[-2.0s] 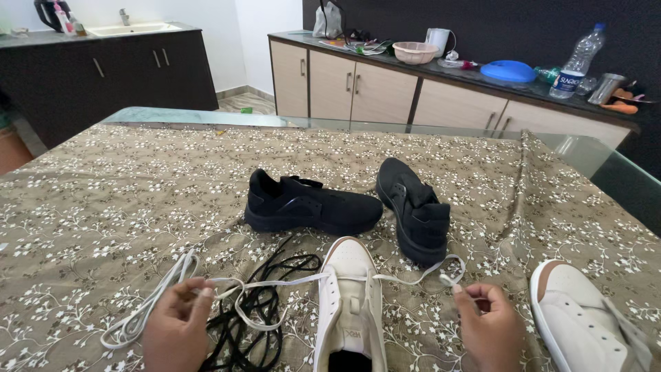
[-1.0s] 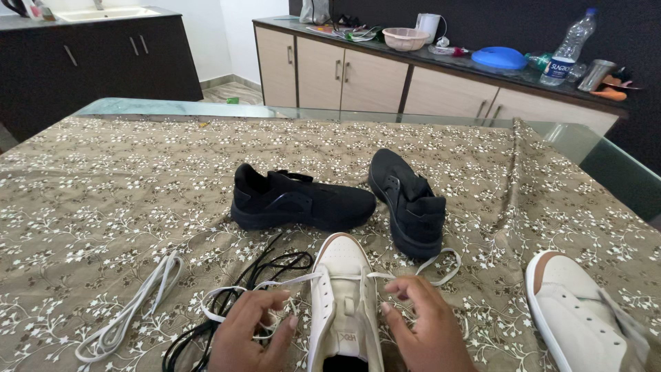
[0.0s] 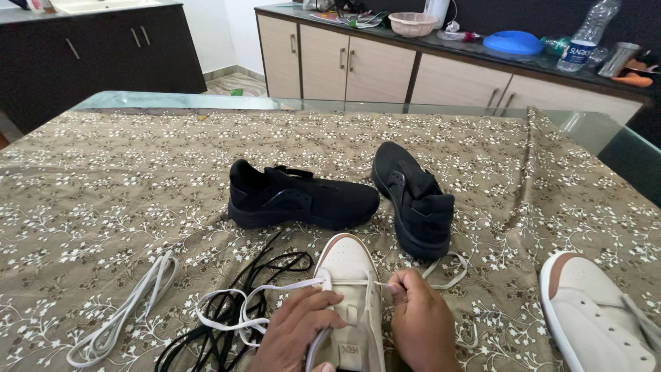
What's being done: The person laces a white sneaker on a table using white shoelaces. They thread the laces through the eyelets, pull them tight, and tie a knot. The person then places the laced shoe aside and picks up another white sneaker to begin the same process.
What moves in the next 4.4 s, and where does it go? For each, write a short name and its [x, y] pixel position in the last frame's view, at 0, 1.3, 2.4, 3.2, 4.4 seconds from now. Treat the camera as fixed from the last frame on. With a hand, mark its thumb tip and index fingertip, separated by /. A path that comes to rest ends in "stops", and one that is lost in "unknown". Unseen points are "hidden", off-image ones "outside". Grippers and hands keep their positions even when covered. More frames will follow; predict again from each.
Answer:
left hand: [337, 359]/[337, 320] [338, 349]/[337, 320] [234, 309]/[233, 310] [239, 323]/[233, 311] [69, 310]/[72, 299]
right hand: [391, 281]/[396, 285] [381, 292]/[387, 288] [472, 296]/[471, 299] [430, 326]/[437, 310] [585, 314]/[604, 308]

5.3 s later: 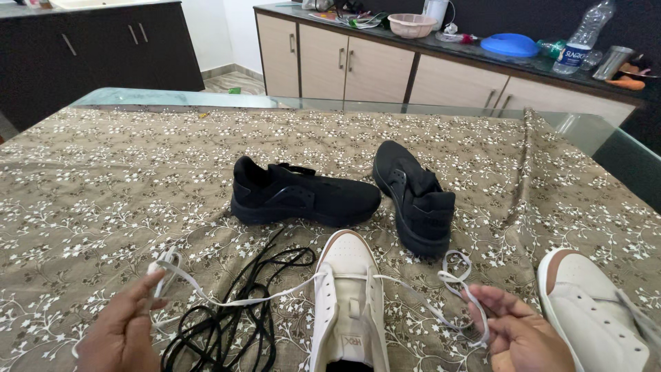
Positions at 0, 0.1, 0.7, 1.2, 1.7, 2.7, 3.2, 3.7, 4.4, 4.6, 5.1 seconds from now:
white shoelace: [349, 276] [350, 277] [350, 276] [350, 277] [350, 277] [350, 276] [347, 275] [337, 272] [330, 280] [328, 279] [325, 278]
left hand: [141, 297]/[162, 278] [134, 303]/[155, 276] [192, 304]/[192, 294] [216, 302]/[223, 310] [329, 344]/[323, 332] [195, 281]/[196, 276] [274, 295]/[271, 293] [319, 292]/[330, 285] [315, 293]/[317, 289] [316, 292]/[316, 281] [312, 287]/[318, 278]
right hand: [495, 320]/[486, 293] [495, 321]/[485, 294] [486, 322]/[484, 296] [457, 312]/[459, 289] [376, 351]/[380, 343] [425, 307]/[418, 291] [391, 295]/[387, 286] [348, 270]/[343, 271] [337, 286]/[339, 286] [336, 284]/[337, 285] [331, 284]/[331, 278]

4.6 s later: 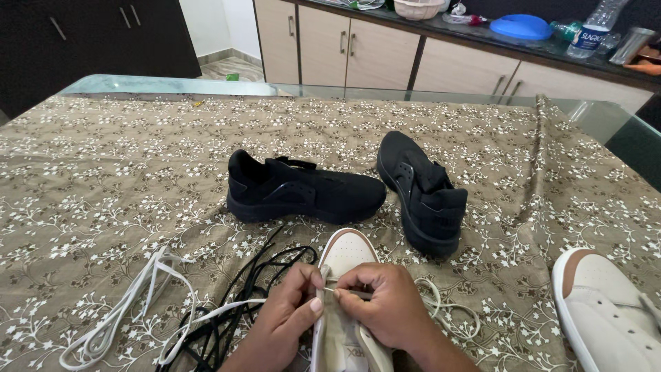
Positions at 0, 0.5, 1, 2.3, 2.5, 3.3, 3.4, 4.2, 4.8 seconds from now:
white shoelace: [332, 287] [329, 287] [329, 287] [358, 277] [361, 283] [359, 283] stops
white sneaker with brown toe trim: [346, 314] [347, 313] [345, 313] [349, 299] stops
left hand: [319, 303]/[319, 290] [315, 294]/[321, 284] [320, 294]/[327, 286] [299, 288]/[299, 288] [312, 294]/[306, 299] [247, 248]/[260, 261] [272, 255]/[272, 263] [283, 256]/[304, 266] [268, 254]/[290, 268]
right hand: [340, 294]/[341, 293] [335, 293]/[335, 286] [336, 297]/[337, 291] [458, 222]/[448, 223] [462, 221]/[441, 231] [438, 226]/[432, 231] [439, 228]/[431, 233] [430, 234]/[427, 240] [419, 239]/[420, 246]

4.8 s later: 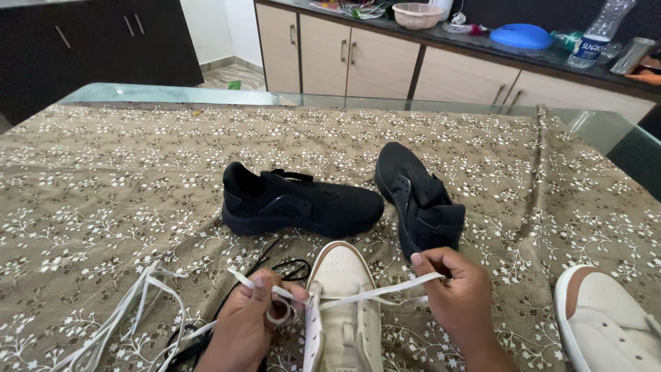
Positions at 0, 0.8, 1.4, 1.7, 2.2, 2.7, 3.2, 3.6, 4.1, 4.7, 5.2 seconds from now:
white shoelace: [354, 298] [353, 299] [353, 300] [353, 302] [347, 306] [347, 301] [344, 299] [344, 298] [345, 301] [338, 301] [337, 300]
left hand: [262, 272]/[284, 286] [231, 263]/[254, 290] [307, 314]/[292, 314] [302, 302]/[289, 323] [217, 260]/[240, 285] [306, 312]/[297, 311] [254, 280]/[249, 299] [274, 278]/[269, 289] [309, 308]/[300, 312] [258, 275]/[245, 299] outside/[265, 371]
right hand: [416, 258]/[418, 265] [408, 261]/[409, 271] [411, 259]/[412, 267] [421, 262]/[404, 267] [395, 286]/[393, 276] [400, 278]/[394, 281] [382, 295]/[381, 286] [378, 296]/[377, 288] [371, 300]/[370, 290] [367, 305]/[364, 291] [369, 305]/[365, 293]

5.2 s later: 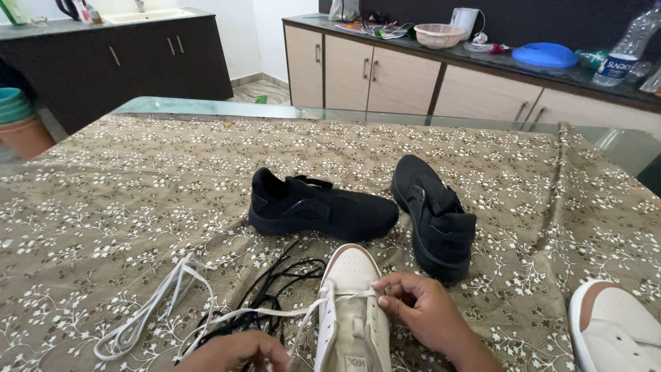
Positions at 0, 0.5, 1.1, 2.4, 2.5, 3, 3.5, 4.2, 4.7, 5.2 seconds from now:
white shoelace: [349, 295] [349, 293] [345, 294] [358, 284] [358, 281] [333, 263] [344, 260] [363, 306] [366, 302] [361, 292]
left hand: [267, 370]/[282, 356] [238, 319]/[228, 305] [259, 294]/[256, 295] [275, 274]/[287, 265] [262, 274]/[273, 266] [258, 273]/[251, 260] [322, 294]/[320, 285] [377, 317]/[375, 299] [373, 315]/[373, 294] [354, 288]/[354, 288]
right hand: [378, 301]/[376, 290] [378, 300]/[373, 287] [395, 293]/[389, 281] [476, 276]/[441, 280] [479, 264]/[447, 271] [441, 259]/[430, 239] [420, 273]/[416, 271] [385, 307]/[387, 303] [381, 303]/[385, 302] [383, 308]/[376, 294]

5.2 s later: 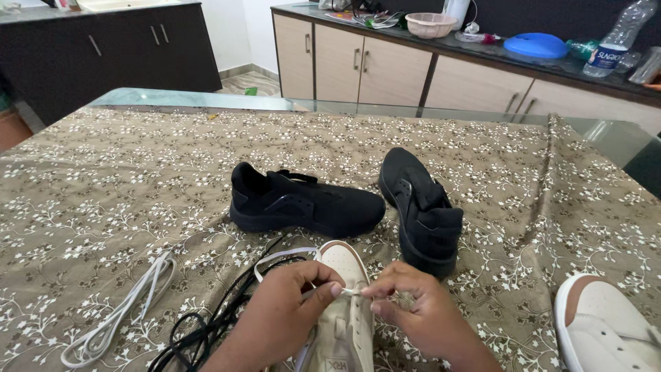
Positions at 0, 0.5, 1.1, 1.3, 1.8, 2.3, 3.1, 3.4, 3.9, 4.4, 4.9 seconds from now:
white shoelace: [346, 291] [353, 289] [341, 299] [345, 302] [364, 293] [349, 300] [355, 292] [345, 294] [345, 292] [350, 291] [342, 292]
left hand: [338, 288]/[338, 287] [347, 295]/[351, 284] [359, 308]/[354, 301] [361, 308]/[356, 301] [364, 311]/[365, 282] [356, 308]/[361, 265] [310, 278]/[298, 248] [290, 275]/[276, 244] [286, 285]/[282, 265] [296, 271]/[294, 266] [278, 277]/[286, 263]
right hand: [370, 308]/[363, 293] [369, 321]/[370, 310] [367, 320]/[368, 302] [367, 318]/[372, 292] [368, 319]/[377, 302] [371, 312]/[377, 304] [481, 243]/[478, 245] [389, 282]/[391, 276] [377, 288]/[379, 302] [484, 241]/[467, 260] [380, 294]/[386, 285]

